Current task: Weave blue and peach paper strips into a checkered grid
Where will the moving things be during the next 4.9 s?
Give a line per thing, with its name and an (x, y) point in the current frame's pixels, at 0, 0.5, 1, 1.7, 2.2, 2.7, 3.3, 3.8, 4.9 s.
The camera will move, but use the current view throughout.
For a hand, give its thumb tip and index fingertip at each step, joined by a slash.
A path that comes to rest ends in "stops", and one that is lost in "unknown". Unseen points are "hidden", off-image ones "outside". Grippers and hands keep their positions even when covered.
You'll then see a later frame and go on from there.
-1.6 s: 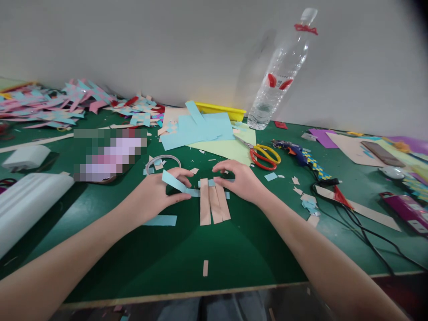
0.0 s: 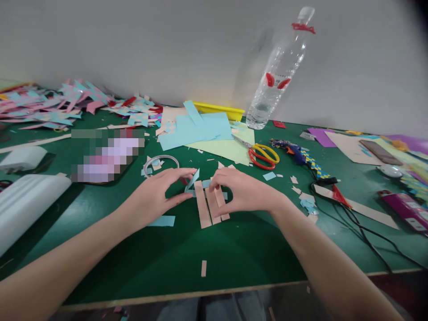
peach and blue paper weave: (211, 202) (210, 203) (203, 203) (203, 201) (201, 201) (203, 200) (202, 199) (201, 198) (201, 195)
blue paper strip: (192, 181) (190, 178) (186, 171) (189, 179) (189, 180) (184, 186) (194, 192) stops
left hand: (194, 195)/(195, 172) (190, 188)/(191, 175) (186, 183)/(186, 169) (185, 186)/(187, 176) (185, 186)/(187, 177) (184, 187)/(184, 183) (188, 195)/(192, 188) (189, 190)/(193, 186) (180, 195)/(180, 181)
right hand: (215, 217)/(214, 196) (210, 228)/(193, 188) (197, 224)/(188, 187) (205, 228)/(203, 203) (204, 216)/(206, 210) (206, 198)/(202, 199) (210, 177)/(208, 180) (206, 179)/(204, 181) (211, 214)/(202, 173)

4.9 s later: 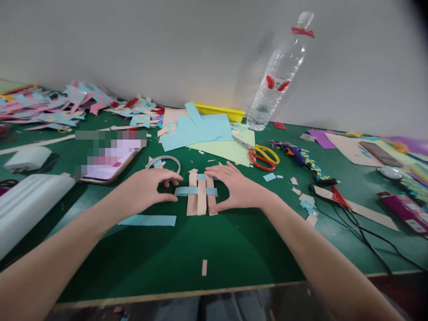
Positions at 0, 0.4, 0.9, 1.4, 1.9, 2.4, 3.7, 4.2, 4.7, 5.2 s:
blue paper strip: (196, 191) (196, 191) (198, 190) (198, 189) (197, 189) (199, 191) (202, 190) (205, 190) stops
left hand: (181, 195)/(181, 181) (180, 193)/(182, 184) (185, 194)/(184, 186) (187, 197)/(186, 188) (186, 196)/(185, 187) (188, 197)/(187, 189) (185, 193)/(185, 182) (186, 194)/(189, 183) (196, 205)/(203, 184) (202, 216)/(216, 196)
right hand: (211, 214)/(202, 174) (207, 219)/(198, 178) (208, 216)/(198, 178) (219, 216)/(207, 173) (217, 198)/(205, 172) (213, 207)/(201, 177) (210, 213)/(200, 183) (211, 209)/(203, 183) (212, 195)/(211, 187) (217, 194)/(210, 181)

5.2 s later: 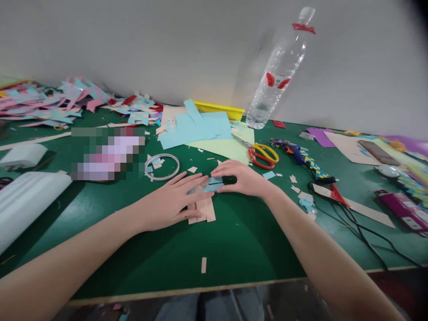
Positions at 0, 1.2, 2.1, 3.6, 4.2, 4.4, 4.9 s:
blue paper strip: (151, 218) (151, 218) (151, 218) (191, 140) (155, 178) (168, 178) (178, 178)
left hand: (202, 214)/(215, 194) (197, 217)/(214, 195) (179, 174)/(181, 173) (141, 172)/(150, 173) (167, 168)/(180, 167) (169, 171)/(179, 170) (178, 180)/(178, 180)
right hand: (216, 192)/(210, 179) (215, 189)/(213, 182) (196, 198)/(196, 197) (211, 175)/(202, 169) (204, 187)/(194, 179) (212, 177)/(202, 173) (216, 174)/(208, 173)

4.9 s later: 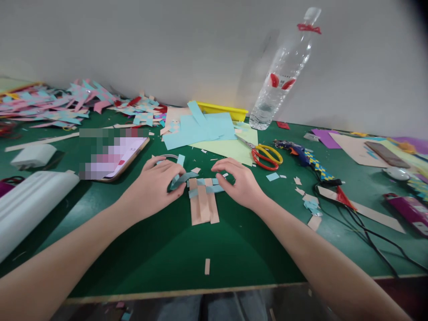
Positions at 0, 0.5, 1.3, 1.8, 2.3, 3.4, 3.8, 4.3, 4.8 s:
blue paper strip: (182, 178) (192, 183) stops
left hand: (183, 181)/(182, 181) (195, 199)/(195, 181) (193, 195)/(195, 184) (195, 188)/(195, 182) (196, 200)/(196, 183) (198, 197)/(196, 184) (196, 198)/(195, 185) (196, 192)/(196, 183) (195, 192)/(197, 183)
right hand: (220, 175)/(212, 174) (211, 192)/(211, 183) (212, 194)/(214, 187) (211, 195)/(210, 193) (211, 195)/(211, 190) (210, 195)/(213, 192) (209, 195)/(212, 192) (213, 195)/(217, 192) (213, 196)/(217, 194)

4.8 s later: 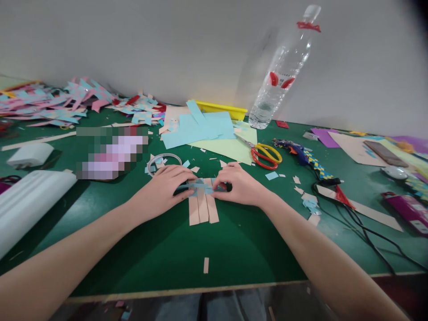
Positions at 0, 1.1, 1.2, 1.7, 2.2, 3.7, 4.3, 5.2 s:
peach and blue paper weave: (203, 202) (205, 200) (205, 200) (205, 199) (205, 199) (206, 203) (206, 201) (210, 193)
blue paper strip: (208, 191) (209, 190) (209, 190) (209, 189) (209, 189) (206, 192) (207, 192) (213, 183)
blue paper strip: (190, 185) (190, 183) (189, 182) (181, 176) (176, 175) (175, 180) (176, 183) (189, 191)
left hand: (194, 191)/(196, 183) (194, 186)/(195, 180) (191, 184)/(191, 182) (181, 174)/(181, 177) (172, 171)/(177, 174) (170, 174)/(175, 175) (171, 174)/(176, 177) (188, 184)/(191, 187)
right hand: (212, 195)/(216, 194) (212, 190)/(219, 192) (212, 190)/(219, 192) (214, 185)/(219, 190) (215, 182)/(215, 187) (205, 197)/(197, 179) (207, 195)/(200, 177) (210, 186)/(205, 170)

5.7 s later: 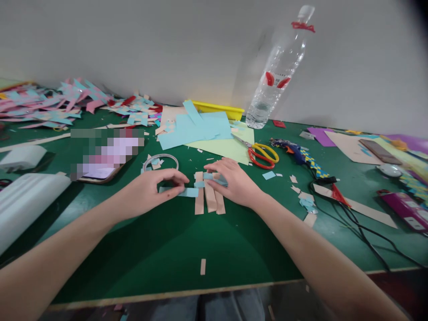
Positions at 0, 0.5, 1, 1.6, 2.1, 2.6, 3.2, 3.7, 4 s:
blue paper strip: (211, 183) (200, 183) (212, 182) (210, 184) (209, 183) (198, 185) stops
right hand: (208, 182)/(204, 172) (198, 209)/(200, 194) (214, 180)/(210, 169) (210, 189)/(206, 176) (206, 192)/(203, 181) (201, 206)/(199, 200) (197, 210)/(197, 202) (196, 202)/(197, 202) (195, 192)/(196, 194)

